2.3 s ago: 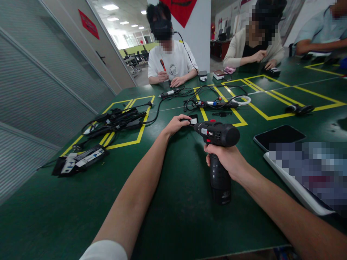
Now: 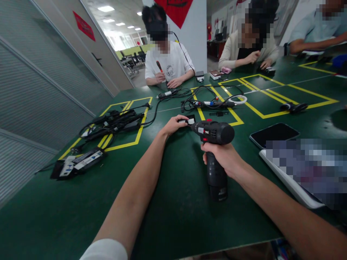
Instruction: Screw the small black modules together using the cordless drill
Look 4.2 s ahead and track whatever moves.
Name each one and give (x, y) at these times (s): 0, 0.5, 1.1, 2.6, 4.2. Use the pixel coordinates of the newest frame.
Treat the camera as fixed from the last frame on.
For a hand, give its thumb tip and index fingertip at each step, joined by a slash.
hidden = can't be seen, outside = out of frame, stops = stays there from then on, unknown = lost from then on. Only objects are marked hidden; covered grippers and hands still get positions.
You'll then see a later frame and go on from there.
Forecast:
black cordless drill: (215, 147) (215, 147) (193, 161) (205, 186) (205, 186)
small black module: (188, 120) (188, 120) (189, 121) (188, 120) (157, 130)
left hand: (187, 125)/(189, 120) (187, 125)/(189, 120) (188, 125)/(189, 120) (193, 124)/(196, 115) (161, 132)/(155, 125)
right hand: (202, 149)/(203, 146) (201, 149)/(202, 145) (196, 173)/(196, 141) (193, 119)/(189, 108) (198, 119)/(198, 115)

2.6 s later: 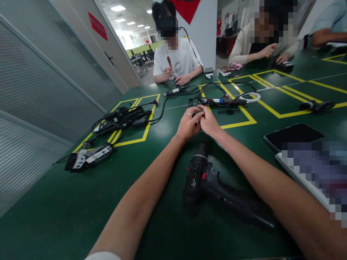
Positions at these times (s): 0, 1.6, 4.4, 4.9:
small black module: (196, 117) (164, 126) hidden hidden
left hand: (201, 122)/(205, 113) (168, 130)/(162, 122) unknown
right hand: (201, 116)/(198, 105) (207, 117)/(207, 113) (206, 117)/(202, 116) (205, 119)/(201, 116)

